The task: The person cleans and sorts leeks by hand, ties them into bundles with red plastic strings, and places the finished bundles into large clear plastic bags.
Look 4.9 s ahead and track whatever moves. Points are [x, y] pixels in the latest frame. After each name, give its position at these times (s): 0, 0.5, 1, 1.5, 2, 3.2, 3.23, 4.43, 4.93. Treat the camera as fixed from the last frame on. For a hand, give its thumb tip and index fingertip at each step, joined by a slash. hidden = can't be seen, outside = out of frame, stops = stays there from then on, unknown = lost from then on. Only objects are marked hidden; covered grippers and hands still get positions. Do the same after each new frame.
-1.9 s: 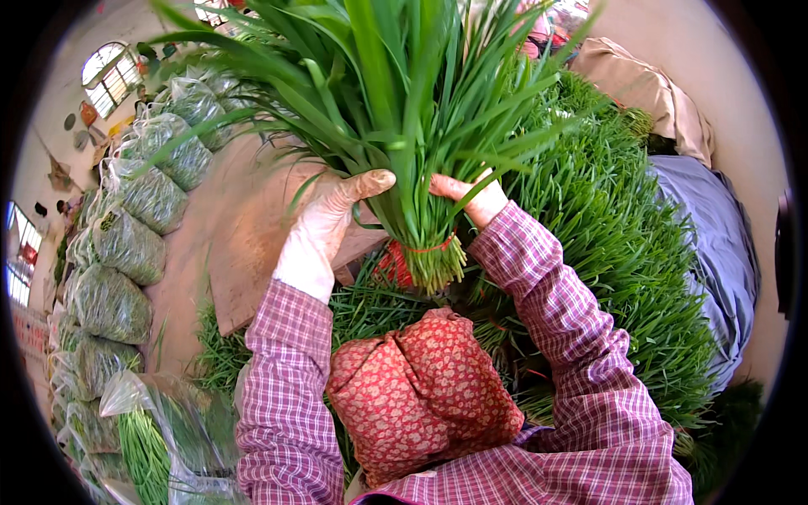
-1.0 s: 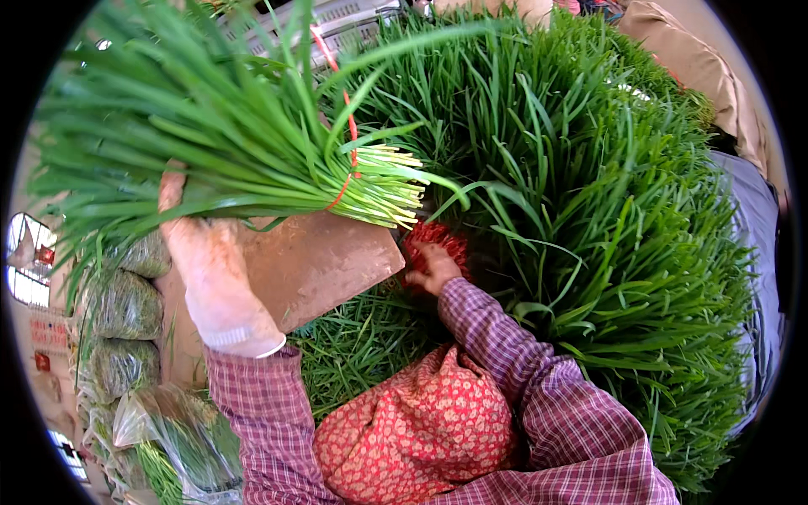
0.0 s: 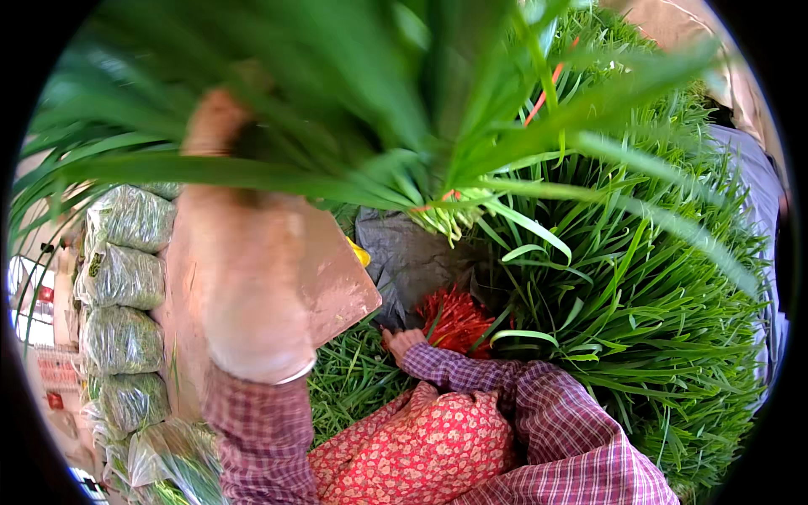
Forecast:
tied leek bundle: [353, 114] [400, 139] [369, 172] stops
bunch of red plastic strings: [451, 322] [446, 320] [455, 299] [481, 268] [448, 287] [435, 295] [436, 295] [429, 302] [422, 305]
left hand: [242, 196]/[217, 172] [389, 169]/[350, 154] [323, 259]/[321, 207] [391, 392]/[380, 357] [331, 377]/[310, 353] [337, 414]/[332, 401] [338, 416]/[332, 403] [416, 325]/[411, 312] [388, 383]/[376, 358]
right hand: [388, 349]/[380, 333] [392, 349]/[383, 333] [391, 326]/[384, 318] [425, 306]/[403, 291] [401, 314]/[376, 301] [459, 282]/[461, 275] [460, 286]/[462, 278] [442, 309]/[443, 301] [377, 343]/[345, 339]

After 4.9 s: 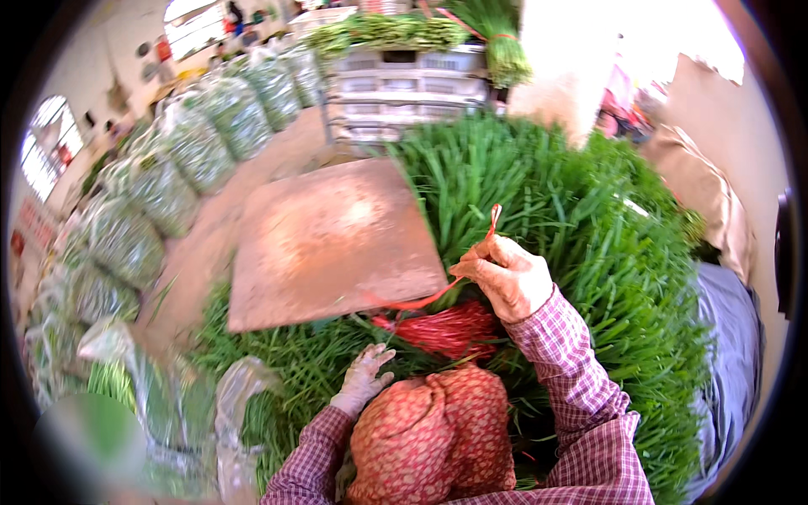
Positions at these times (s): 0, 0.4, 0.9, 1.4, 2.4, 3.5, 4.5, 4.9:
single red plastic string: [448, 288] [338, 305] [328, 316] [322, 292] stops
crumpled clear plastic bag of leeks: [252, 423] [252, 423] [255, 461] [267, 470] [273, 463] [278, 452] [253, 466] [253, 469]
left hand: [391, 378]/[392, 353] [324, 481]/[321, 467] [275, 485]/[271, 479] outside [337, 497]/[298, 490] [331, 499]/[318, 495] [254, 477]/[233, 461] [239, 471]/[222, 452]
right hand: [477, 276]/[463, 269] [345, 256]/[335, 256] [269, 297]/[256, 293] [356, 489]/[357, 489] [356, 504]/[357, 500] outside/[343, 504] [264, 478]/[215, 448] [262, 473]/[217, 448]

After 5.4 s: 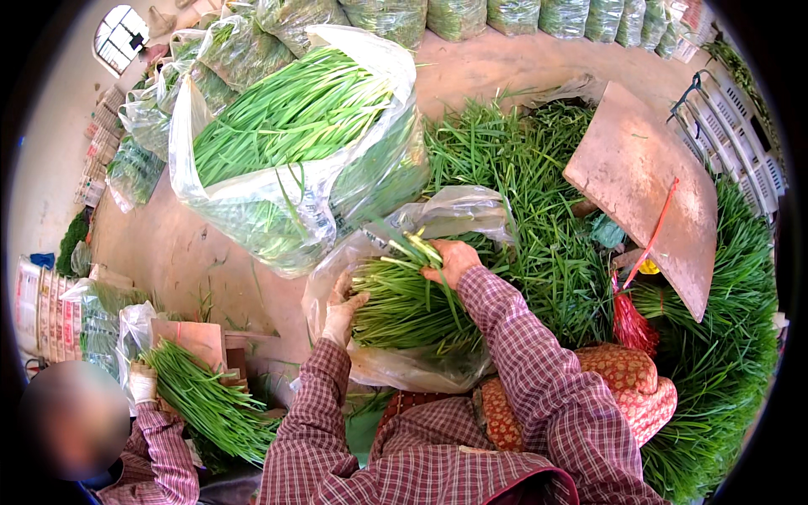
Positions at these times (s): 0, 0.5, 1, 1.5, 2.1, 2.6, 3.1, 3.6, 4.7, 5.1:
bunch of loose leeks: [429, 284] [419, 299] [422, 286] [428, 281] [433, 280] [434, 281] [437, 285] [434, 293] [421, 291] [431, 279]
left hand: [370, 296]/[351, 268] [387, 286]/[385, 269] [358, 286]/[346, 265] [393, 283]/[373, 260] [417, 302]/[373, 272] [407, 314]/[391, 300] [422, 292]/[384, 262] [445, 289]/[434, 265] [443, 297]/[430, 272] [428, 301]/[417, 272]
right hand: [424, 274]/[426, 247] [399, 315]/[383, 253] [417, 276]/[416, 241] [430, 267]/[436, 240] [436, 262]/[440, 238] [439, 259]/[444, 238] [435, 267]/[438, 244] [418, 297]/[415, 240] [410, 282]/[412, 258] [421, 259]/[427, 225]

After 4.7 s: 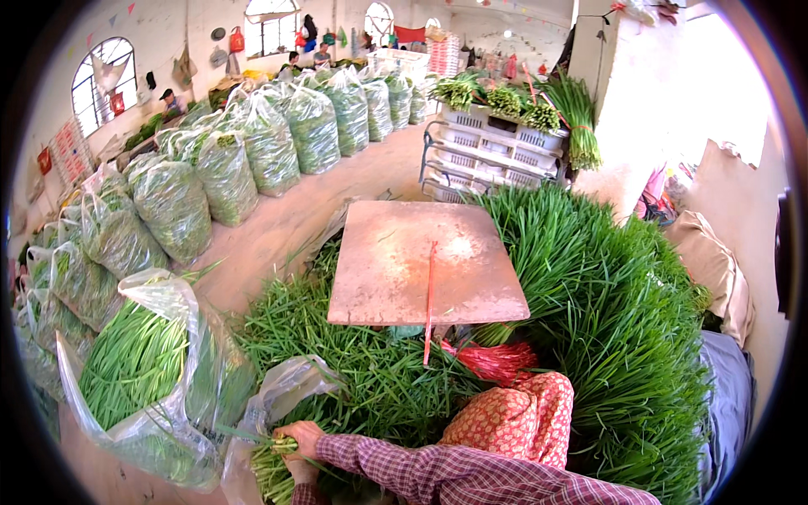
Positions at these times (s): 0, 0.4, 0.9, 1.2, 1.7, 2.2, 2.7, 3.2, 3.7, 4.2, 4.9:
bunch of loose leeks: [303, 457] [305, 444] [317, 349] [351, 354] [348, 410] [343, 416] [340, 397] [311, 398] [296, 418] [283, 407] [288, 418]
left hand: [326, 451]/[303, 438] [325, 460]/[301, 443] [328, 475]/[301, 441] outside/[285, 479] [320, 438]/[335, 395] [337, 475]/[350, 469] [377, 466]/[356, 428] [330, 469]/[323, 443] [306, 482]/[300, 454] [297, 476]/[295, 457] [300, 488]/[298, 458]
right hand: [285, 455]/[275, 438] [270, 437]/[259, 412] [335, 271]/[333, 261] [362, 291]/[349, 283] [330, 331]/[312, 331] [340, 333]/[319, 331] [334, 398]/[345, 367] [392, 281]/[373, 274] [461, 239]/[456, 248] [365, 358]/[370, 345] [387, 331]/[387, 318]

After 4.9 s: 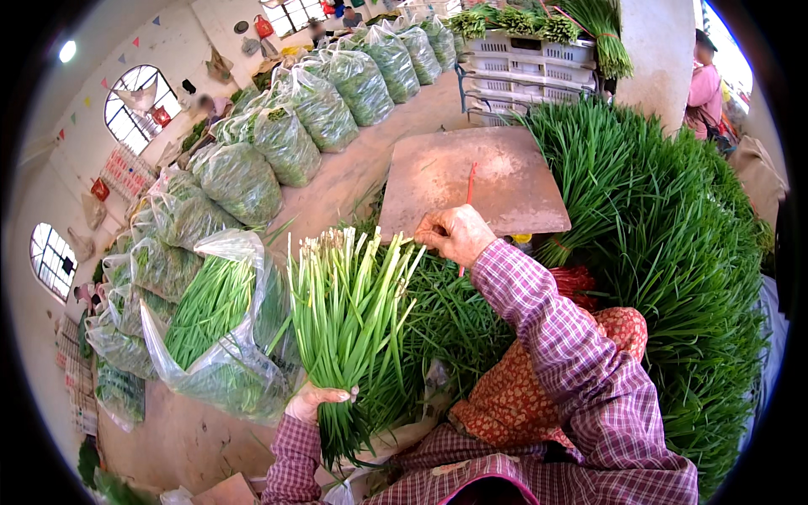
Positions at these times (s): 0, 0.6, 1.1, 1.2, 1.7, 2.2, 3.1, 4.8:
left hand: [345, 398]/[349, 370] [343, 399]/[347, 368] [346, 400]/[353, 372] [342, 403]/[349, 375] [342, 393]/[349, 367] [337, 398]/[342, 369] [338, 403]/[343, 399] [334, 392]/[323, 362]
right hand: [419, 241]/[422, 231] [417, 253]/[417, 236] [438, 213]/[445, 211] [461, 197]/[468, 198] [379, 315]/[395, 273] [440, 241]/[442, 240] [430, 260]/[429, 252] [474, 170]/[474, 171]

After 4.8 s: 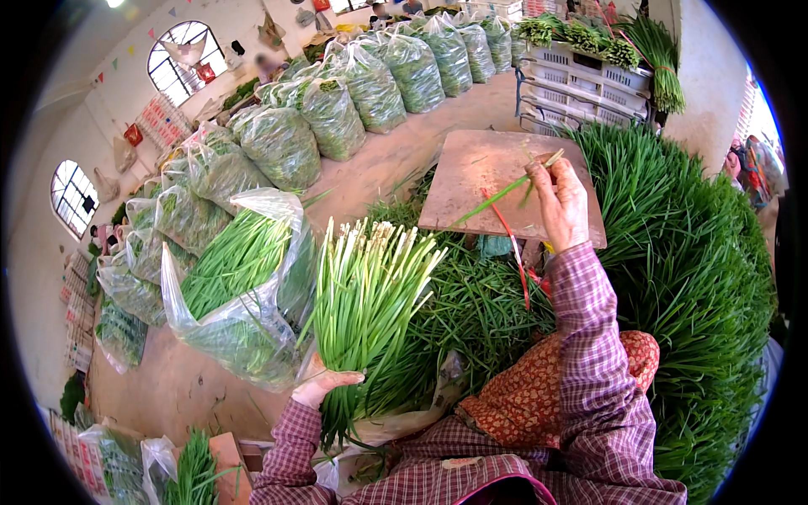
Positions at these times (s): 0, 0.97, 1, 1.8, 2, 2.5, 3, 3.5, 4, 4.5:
bunch of loose leeks: [360, 316] [364, 314] [364, 314] [361, 311] [368, 307] [361, 297] [364, 295] [362, 303] [324, 304] [346, 311]
left hand: [347, 367]/[342, 336] [363, 378]/[347, 339] [362, 377]/[347, 339] [353, 363]/[354, 341] [365, 369]/[355, 337] [367, 357]/[353, 327] [365, 349]/[342, 314] [348, 338]/[332, 285] [304, 320]/[308, 280] [308, 313]/[346, 283]
right hand: [531, 170]/[530, 172] [421, 234]/[429, 241] [421, 234]/[428, 243] [408, 266]/[412, 254] [404, 264]/[407, 254] [397, 270]/[417, 270] [399, 284]/[408, 260] [440, 293]/[441, 303] [477, 324]/[475, 294] [414, 274]/[420, 266]

